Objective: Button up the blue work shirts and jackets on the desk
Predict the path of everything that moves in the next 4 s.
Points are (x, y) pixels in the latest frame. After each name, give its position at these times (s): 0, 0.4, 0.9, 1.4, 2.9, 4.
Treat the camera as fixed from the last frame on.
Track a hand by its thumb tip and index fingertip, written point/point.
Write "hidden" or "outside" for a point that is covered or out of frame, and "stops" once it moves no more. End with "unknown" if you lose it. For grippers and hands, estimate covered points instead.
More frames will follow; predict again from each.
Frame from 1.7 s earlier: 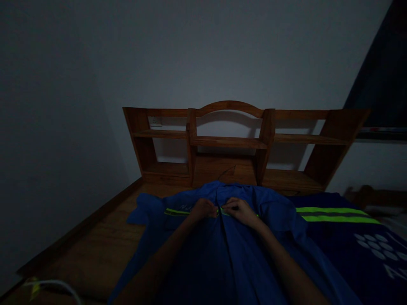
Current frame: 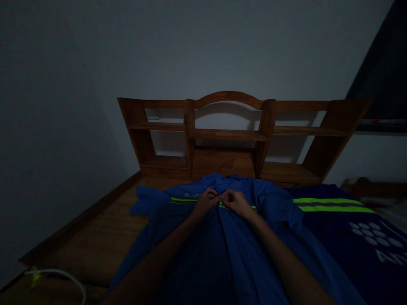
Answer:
left hand: (222, 197)/(218, 195) (220, 200)/(216, 196) (217, 201)/(215, 196) (219, 202)/(216, 197) (225, 204)/(221, 198) (189, 185)/(183, 181)
right hand: (225, 201)/(222, 199) (224, 202)/(222, 200) (224, 203)/(222, 201) (224, 202)/(222, 201) (223, 199)/(224, 201) (262, 189)/(270, 188)

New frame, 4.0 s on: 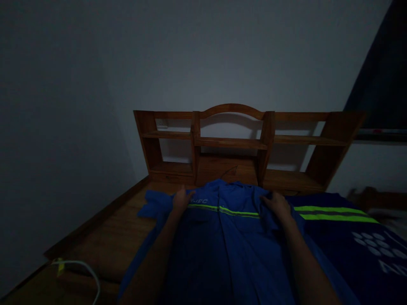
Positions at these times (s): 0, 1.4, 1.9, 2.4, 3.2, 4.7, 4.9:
blue work shirt with thin neon stripes: (226, 246) hidden (225, 244) (223, 224) (228, 235) stops

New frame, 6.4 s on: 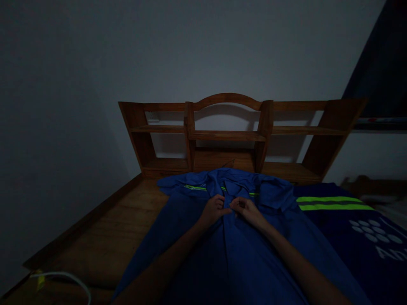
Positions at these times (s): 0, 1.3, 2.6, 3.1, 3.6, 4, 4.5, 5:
left hand: (233, 212)/(226, 203) (231, 205)/(229, 215) (229, 229)/(230, 225) (236, 228)/(242, 219) (228, 241)/(231, 233) (229, 236)/(232, 230) (231, 211)/(230, 208) (231, 219)/(231, 217)
right hand: (231, 205)/(231, 206) (233, 202)/(233, 206) (238, 231)/(235, 233) (249, 235)/(242, 233) (242, 241)/(235, 238) (241, 231)/(236, 231) (239, 213)/(237, 213) (237, 215)/(233, 212)

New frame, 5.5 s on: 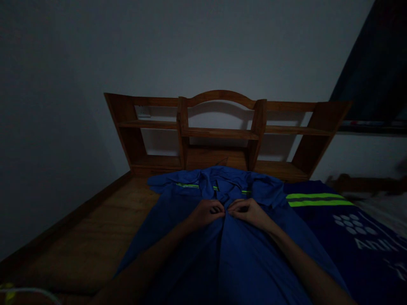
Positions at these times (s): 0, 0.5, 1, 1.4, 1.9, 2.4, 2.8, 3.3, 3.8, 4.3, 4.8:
left hand: (225, 215)/(225, 214) (228, 217)/(231, 210) (228, 216)/(229, 211) (227, 212)/(231, 207) (227, 212)/(228, 210) (227, 215)/(228, 212) (226, 216)/(228, 214) (227, 217)/(232, 213) (227, 218)/(232, 214) (229, 220)/(233, 217) (225, 221)/(231, 220)

